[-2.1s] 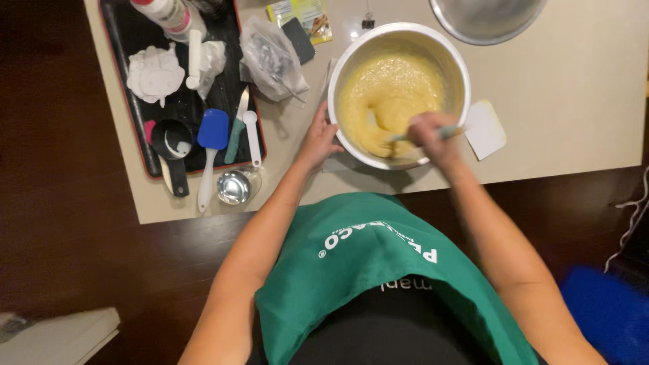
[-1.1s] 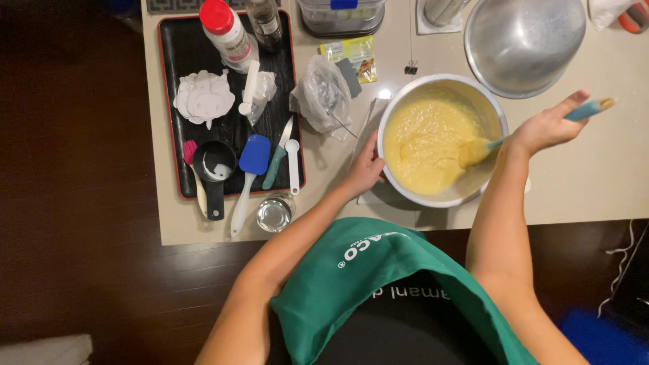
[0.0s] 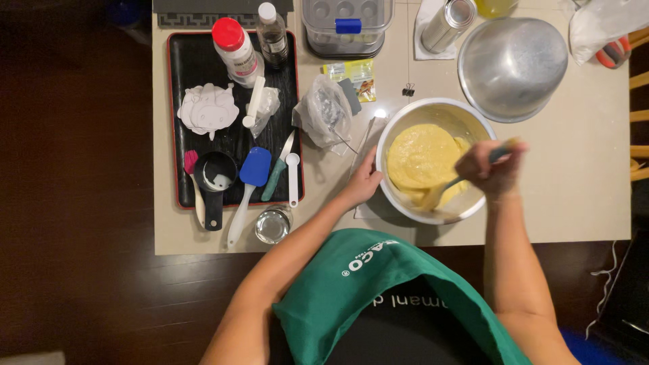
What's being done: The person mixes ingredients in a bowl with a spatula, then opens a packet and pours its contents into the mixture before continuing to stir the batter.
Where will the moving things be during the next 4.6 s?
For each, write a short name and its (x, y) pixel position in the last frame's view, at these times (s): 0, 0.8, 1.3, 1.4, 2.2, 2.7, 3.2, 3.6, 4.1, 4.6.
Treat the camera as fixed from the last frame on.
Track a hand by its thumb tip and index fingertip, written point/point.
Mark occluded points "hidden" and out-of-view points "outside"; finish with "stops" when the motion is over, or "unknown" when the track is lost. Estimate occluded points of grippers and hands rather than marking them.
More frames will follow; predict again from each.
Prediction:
teal-handled spatula: (464, 176) (473, 180) (510, 172) (508, 169) (494, 184) (473, 148) (482, 146) (490, 158) stops
right hand: (531, 151)/(491, 174) (516, 163)/(497, 179) (580, 165)/(542, 181) (577, 165)/(539, 177) (562, 175)/(529, 191) (502, 129)/(488, 141) (507, 127)/(498, 141) (509, 134)/(504, 150) (509, 131)/(509, 146) (508, 133)/(508, 145)

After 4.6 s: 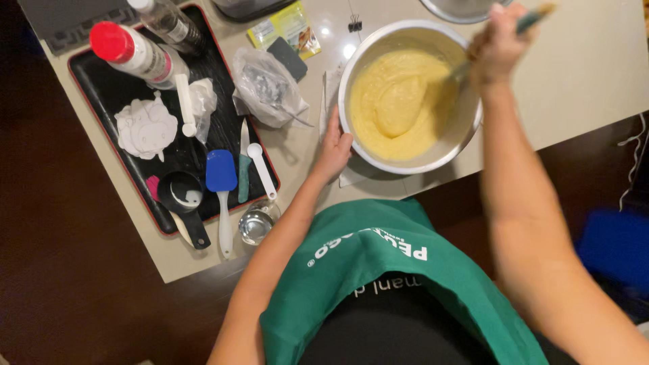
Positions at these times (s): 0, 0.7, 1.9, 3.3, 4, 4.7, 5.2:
teal-handled spatula: (477, 61) (534, 78) (449, 136) (391, 126) (438, 70) (446, 135) (383, 57)
left hand: (349, 134)/(337, 104) (346, 133)/(334, 101) (345, 131)/(334, 100) (347, 128)/(334, 98) (349, 133)/(338, 101) (357, 122)/(346, 94) (354, 104)/(349, 90)
right hand: (487, 20)/(491, 37) outside/(627, 75) (501, 115)/(495, 139) (403, 112)/(410, 121) (454, 58)/(450, 75) (481, 147)/(475, 138) (428, 29)/(384, 40)

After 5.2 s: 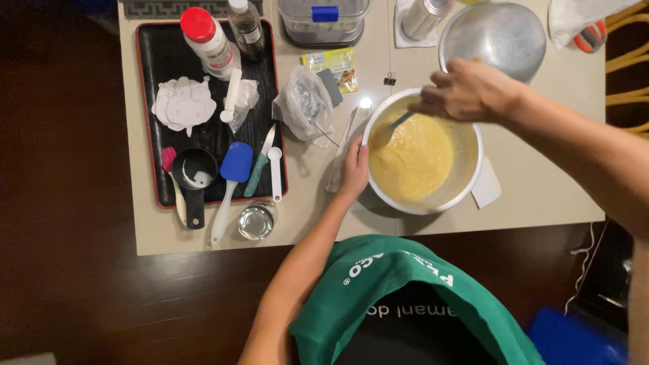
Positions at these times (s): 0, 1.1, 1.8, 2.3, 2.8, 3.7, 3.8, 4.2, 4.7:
teal-handled spatula: (408, 115) (411, 157) (426, 183) (457, 159) (405, 170) (444, 154) (421, 159) (420, 168) (458, 159)
metal mixing bowl of yellow batter: (423, 151) (415, 142) (412, 145) stops
left hand: (366, 147)/(364, 135) (359, 152)/(359, 142) (354, 148)/(353, 138) (352, 148)/(349, 138) (353, 146)/(350, 136) (353, 147)/(354, 140) (353, 147)/(355, 137) (352, 150)/(351, 140) (351, 149)/(349, 140)
right hand: (448, 104)/(412, 102) (434, 171)/(416, 172) (460, 195)/(449, 183) (462, 173)/(456, 171) (439, 177)/(433, 167) (451, 165)/(463, 174) (438, 167)/(448, 177) (436, 168)/(448, 178) (471, 165)/(480, 171)

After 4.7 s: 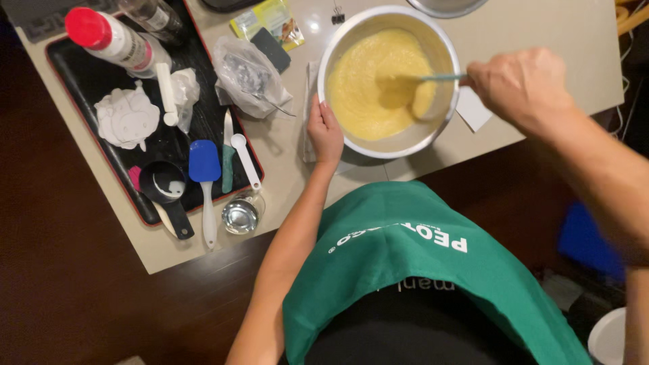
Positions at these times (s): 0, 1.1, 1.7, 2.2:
teal-handled spatula: (446, 78) (483, 65) (418, 120) (427, 112)
right hand: (463, 81)/(475, 84) (516, 88)/(515, 83) (448, 119)/(427, 108) (450, 120)/(438, 103)

